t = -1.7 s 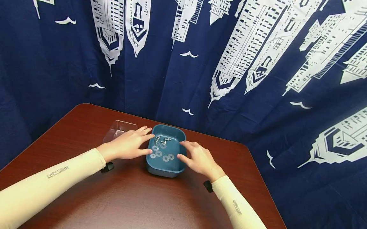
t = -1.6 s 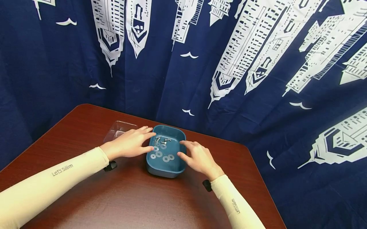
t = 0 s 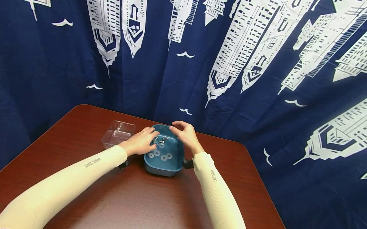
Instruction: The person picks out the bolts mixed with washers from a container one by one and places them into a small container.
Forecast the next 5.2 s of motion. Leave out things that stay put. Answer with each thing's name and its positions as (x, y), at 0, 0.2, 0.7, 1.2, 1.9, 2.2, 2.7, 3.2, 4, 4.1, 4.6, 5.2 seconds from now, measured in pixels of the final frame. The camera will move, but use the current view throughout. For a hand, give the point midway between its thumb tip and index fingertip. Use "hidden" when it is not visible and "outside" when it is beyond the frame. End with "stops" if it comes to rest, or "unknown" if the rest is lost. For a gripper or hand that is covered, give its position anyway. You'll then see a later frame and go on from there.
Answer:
right hand: (175, 126) (172, 126) (172, 126) (168, 129) (166, 136) (165, 138) (167, 140) stops

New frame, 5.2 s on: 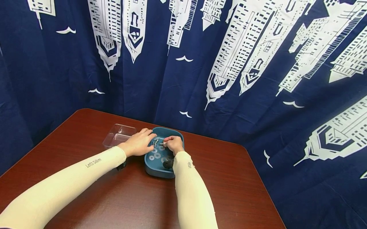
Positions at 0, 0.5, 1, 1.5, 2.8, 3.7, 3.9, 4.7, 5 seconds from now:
silver bolt: (163, 143) (163, 139) (162, 134) (157, 131) (143, 126) (135, 126) (133, 126) (129, 126) (126, 126)
left hand: (159, 141) (159, 140) (156, 138) (145, 134) (122, 131) (121, 133) stops
right hand: (168, 143) (168, 139) (167, 134) (162, 131) (148, 126) (141, 125) (139, 125) (137, 126) (135, 127)

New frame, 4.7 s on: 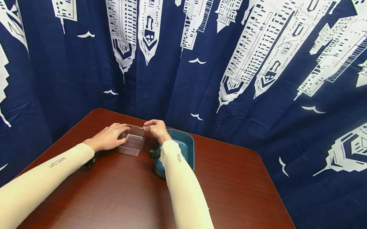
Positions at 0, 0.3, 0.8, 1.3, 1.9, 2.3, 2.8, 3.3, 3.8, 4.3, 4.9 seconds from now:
silver bolt: (143, 128) (140, 128) (134, 141) (134, 141) hidden hidden hidden hidden hidden hidden hidden
left hand: (132, 134) (132, 134) (132, 134) (132, 133) (133, 133) (133, 134) (133, 133) (138, 132) (147, 132) (155, 134) (164, 137)
right hand: (149, 127) (147, 128) (143, 129) (144, 128) (149, 128) (153, 127) (158, 128) (164, 128) (170, 130) (174, 131) (176, 133)

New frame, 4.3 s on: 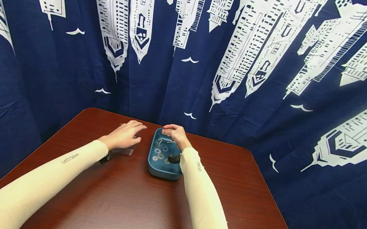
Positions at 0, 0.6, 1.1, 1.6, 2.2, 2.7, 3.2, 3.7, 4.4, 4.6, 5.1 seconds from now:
left hand: (147, 133) (157, 135) (164, 139) (164, 142) stops
right hand: (167, 130) (169, 132) (172, 134) (171, 137) (168, 139) (167, 141) (165, 141) stops

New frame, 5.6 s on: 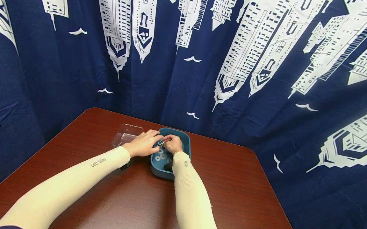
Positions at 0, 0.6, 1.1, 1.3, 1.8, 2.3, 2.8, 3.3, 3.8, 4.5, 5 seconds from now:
silver bolt: (162, 144) (162, 143) (162, 144) (162, 143) (163, 142) (164, 140) (164, 139) (166, 137) (168, 136) (165, 130) (160, 129)
right hand: (167, 143) (167, 143) (167, 143) (167, 143) (168, 142) (170, 141) (170, 138) (172, 136) (174, 134) (170, 130) (165, 128)

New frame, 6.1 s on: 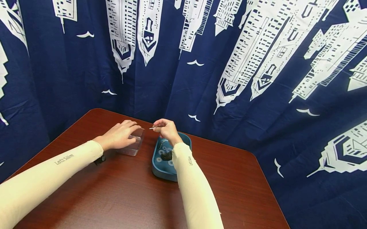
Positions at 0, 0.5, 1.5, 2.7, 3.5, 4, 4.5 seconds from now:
silver bolt: (153, 128) (148, 128) (141, 128) (138, 129) (138, 132) (134, 141) (134, 141)
left hand: (142, 133) (138, 132) (132, 133) stops
right hand: (157, 127) (153, 127) (146, 127) stops

